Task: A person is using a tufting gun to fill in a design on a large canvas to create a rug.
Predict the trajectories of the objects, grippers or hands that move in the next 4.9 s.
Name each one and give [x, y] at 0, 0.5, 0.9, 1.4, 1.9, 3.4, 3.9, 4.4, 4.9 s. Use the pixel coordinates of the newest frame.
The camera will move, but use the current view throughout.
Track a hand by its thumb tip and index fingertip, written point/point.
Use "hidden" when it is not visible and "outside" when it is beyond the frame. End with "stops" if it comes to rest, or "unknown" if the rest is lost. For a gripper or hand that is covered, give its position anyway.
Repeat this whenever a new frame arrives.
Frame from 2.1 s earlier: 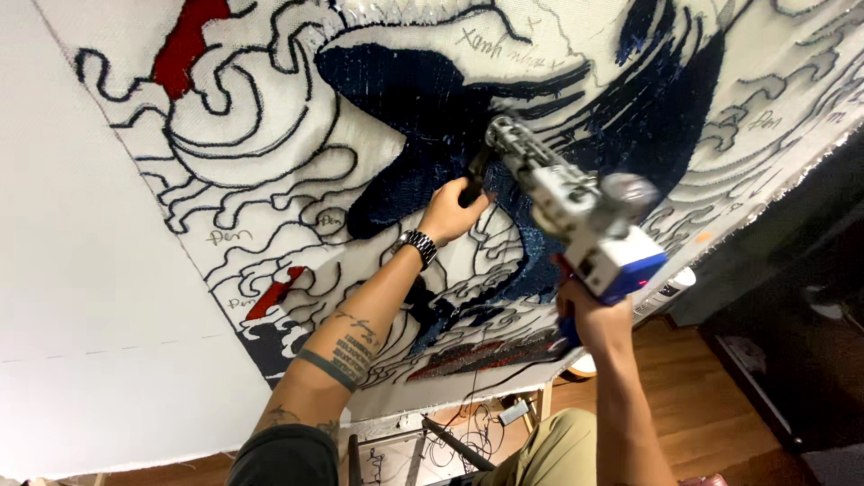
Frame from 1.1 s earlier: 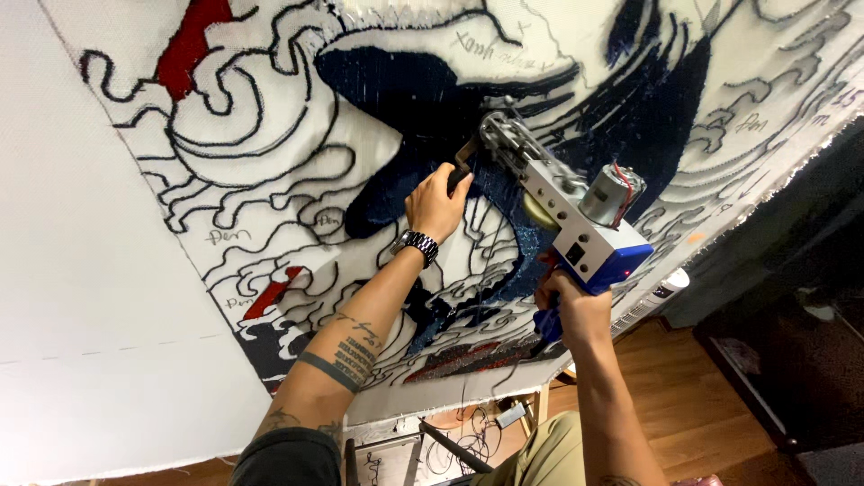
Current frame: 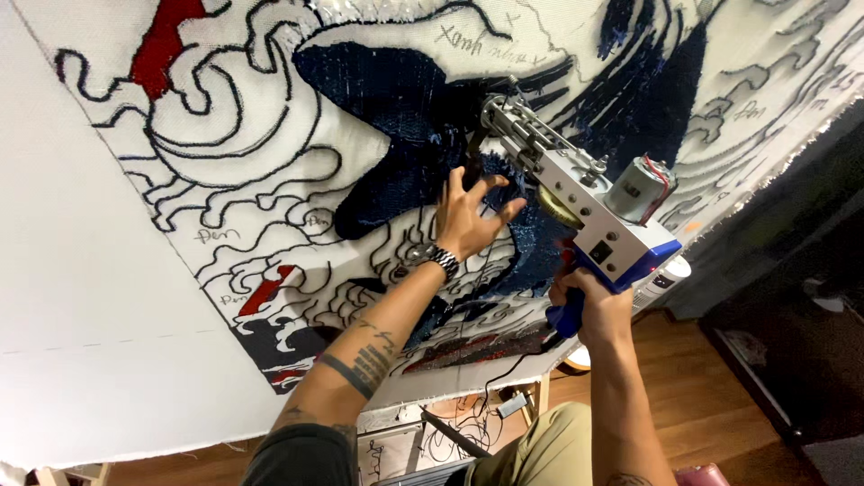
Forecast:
white and blue tufting gun: [591, 205] [627, 248] [637, 271] [616, 238] [610, 234] [580, 195] [587, 184] [614, 217] [642, 234]
dark yarn strand: hidden [495, 327] [492, 340] [489, 328] [485, 325] hidden hidden [504, 307] [526, 320]
left hand: [521, 207]/[503, 184] [549, 221]/[541, 215] [549, 238]/[546, 234] [533, 229]/[525, 224] [532, 230]/[523, 224] [523, 203]/[490, 171] [528, 189]/[496, 158] [532, 206]/[525, 201] [553, 225]/[548, 221]
right hand: [558, 271]/[563, 281] [602, 321]/[602, 305] [612, 350]/[614, 311] [594, 312]/[595, 288] [589, 303]/[590, 286] [554, 266]/[556, 260] [568, 255]/[565, 237] [584, 291]/[581, 302] [611, 317]/[619, 318]

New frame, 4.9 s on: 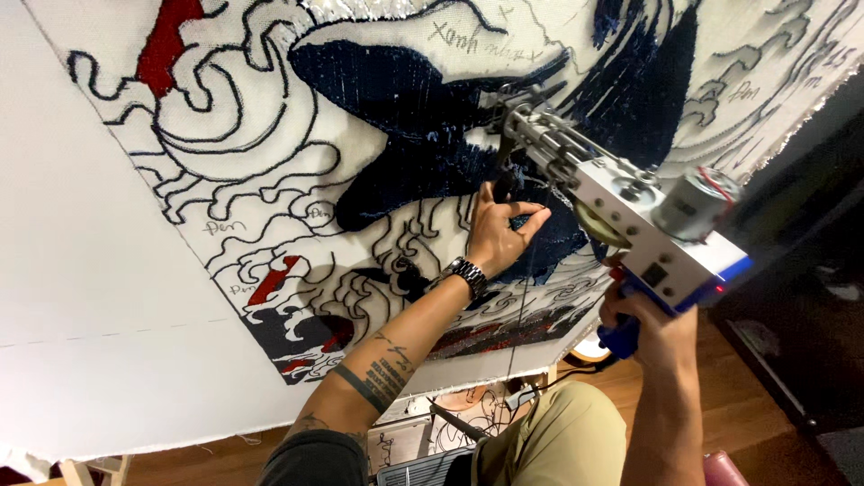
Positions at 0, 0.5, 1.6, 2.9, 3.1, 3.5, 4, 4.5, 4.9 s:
white and blue tufting gun: [629, 220] [598, 216] [577, 194] [570, 178] [568, 175] [584, 194] [622, 224] [597, 213] [591, 214]
dark yarn strand: [521, 308] [495, 314] [487, 297] hidden hidden [491, 290] [497, 313] [485, 310] [490, 308]
left hand: [545, 215]/[541, 211] [528, 222]/[522, 215] [514, 204]/[508, 196] [514, 185]/[490, 156] [516, 180]/[494, 154] [521, 186]/[512, 181] [546, 208]/[537, 204] [531, 214]/[521, 208] [530, 216]/[519, 212]
right hand: [597, 300]/[605, 300] [581, 292]/[578, 268] [556, 267]/[559, 250] [546, 250]/[543, 235] [546, 248]/[543, 232] [560, 266]/[561, 248] [598, 304]/[602, 274] [575, 289]/[575, 268] [572, 287]/[567, 262]

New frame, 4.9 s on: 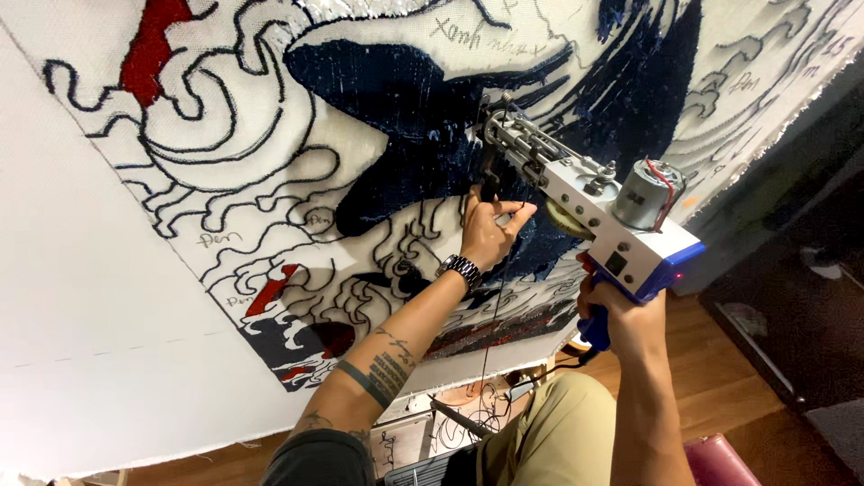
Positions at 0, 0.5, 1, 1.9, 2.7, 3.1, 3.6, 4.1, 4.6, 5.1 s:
white and blue tufting gun: [599, 213] [577, 199] [579, 209] [589, 215] [593, 219] [594, 218] [585, 207] [573, 195] [577, 190] [562, 194]
dark yarn strand: [495, 311] [486, 297] [476, 298] [490, 308] [493, 297] [489, 297] [483, 297] [476, 294] stops
left hand: [533, 215]/[522, 211] [512, 199]/[508, 197] [513, 200]/[507, 196] [524, 210]/[518, 205] [527, 206]/[527, 209] [523, 211]/[520, 210] [515, 203]/[510, 204] [505, 197]/[500, 196] [508, 194]/[499, 191] [512, 196]/[491, 182]
right hand: [586, 291]/[580, 265] [561, 273]/[558, 253] [553, 272]/[552, 266] [570, 292]/[565, 272] [582, 296]/[582, 301] [583, 293]/[581, 295] [572, 287]/[564, 265] [560, 272]/[556, 274] [557, 265]/[552, 251] [551, 270]/[540, 246]

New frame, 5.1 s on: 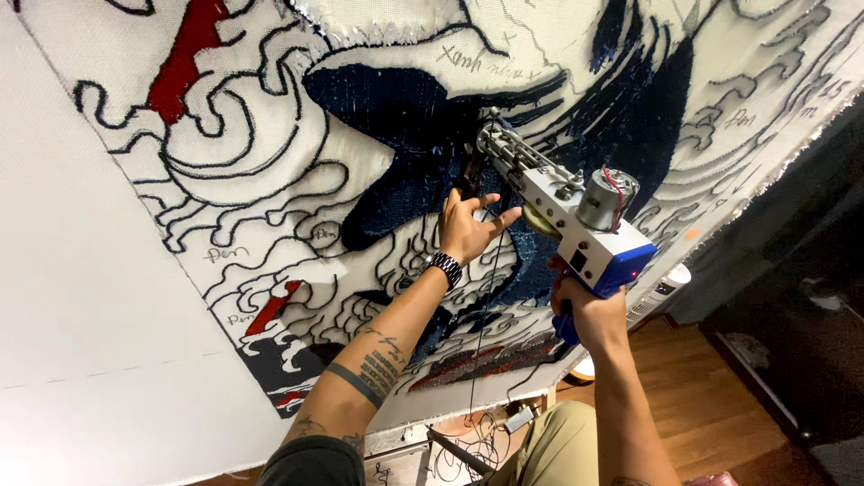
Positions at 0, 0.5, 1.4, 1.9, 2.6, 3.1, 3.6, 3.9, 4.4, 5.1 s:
white and blue tufting gun: [567, 216] [575, 208] [615, 239] [625, 251] [608, 230] [588, 209] [580, 207] [589, 200] [595, 208] [645, 244]
dark yarn strand: [483, 311] [486, 318] [492, 333] [514, 335] [493, 324] [481, 311] [474, 313] [494, 311] [528, 307] [536, 331]
left hand: [518, 218]/[497, 204] [525, 210]/[497, 187] [544, 222]/[536, 217] [549, 239]/[544, 236] [538, 230]/[530, 225] [533, 216]/[517, 202] [532, 211]/[509, 189] [537, 201]/[511, 180] [519, 202]/[525, 189] [564, 232]/[562, 227]
right hand: [558, 288]/[547, 265] [564, 284]/[556, 275] [594, 315]/[593, 309] [614, 333]/[610, 307] [595, 299]/[592, 278] [574, 282]/[572, 265] [567, 281]/[561, 260] [568, 273]/[565, 257] [576, 277]/[579, 263] [633, 326]/[629, 296]

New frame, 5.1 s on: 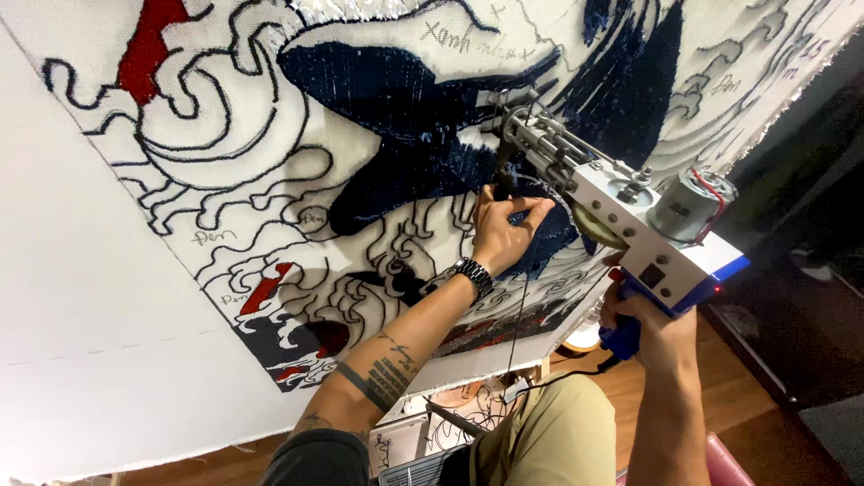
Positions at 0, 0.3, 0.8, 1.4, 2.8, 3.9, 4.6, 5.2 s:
white and blue tufting gun: [626, 220] [610, 210] [595, 198] [568, 185] [573, 176] [633, 212] [635, 239] [615, 207]
dark yarn strand: [520, 308] [504, 304] [498, 298] [489, 282] hidden [508, 305] [510, 318] [498, 300]
left hand: [548, 209]/[546, 204] [536, 208]/[530, 204] [526, 198]/[522, 194] [518, 188]/[509, 180] [523, 182]/[492, 154] [550, 193]/[544, 192] [556, 227]/[547, 228] [540, 207]/[534, 209]
right hand: [611, 301]/[608, 272] [598, 291]/[594, 265] [583, 275]/[579, 251] [556, 264]/[557, 248] [552, 248]/[553, 238] [613, 294]/[603, 259] [618, 321]/[612, 298] [600, 287]/[592, 254]

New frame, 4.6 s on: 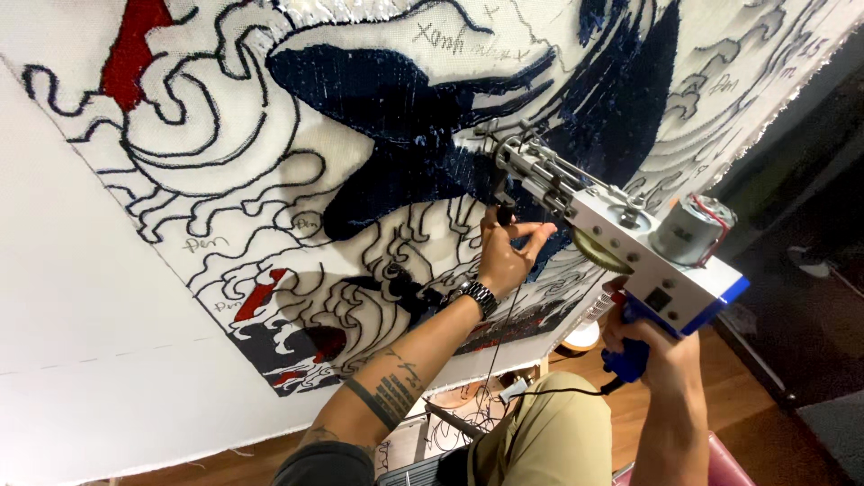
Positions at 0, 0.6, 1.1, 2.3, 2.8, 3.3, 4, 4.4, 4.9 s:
white and blue tufting gun: [630, 244] [610, 212] [588, 189] [564, 184] [576, 175] [597, 200] [616, 217] [603, 201] [587, 191]
dark yarn strand: [505, 324] [493, 306] [487, 299] hidden hidden [497, 291] [498, 311] [475, 307] [482, 299]
left hand: [551, 232]/[542, 233] [535, 211]/[529, 213] [528, 198]/[521, 198] [521, 181]/[490, 157] [524, 170]/[494, 149] [527, 181]/[518, 178] [540, 210]/[533, 206] [531, 201]/[523, 197] [521, 194]/[517, 192]
right hand: [613, 329]/[608, 306] [595, 295]/[587, 261] [570, 268]/[572, 249] [548, 256]/[548, 245] [554, 248]/[553, 233] [573, 274]/[576, 256] [598, 296]/[600, 276] [582, 282]/[592, 259] [571, 265]/[569, 245]

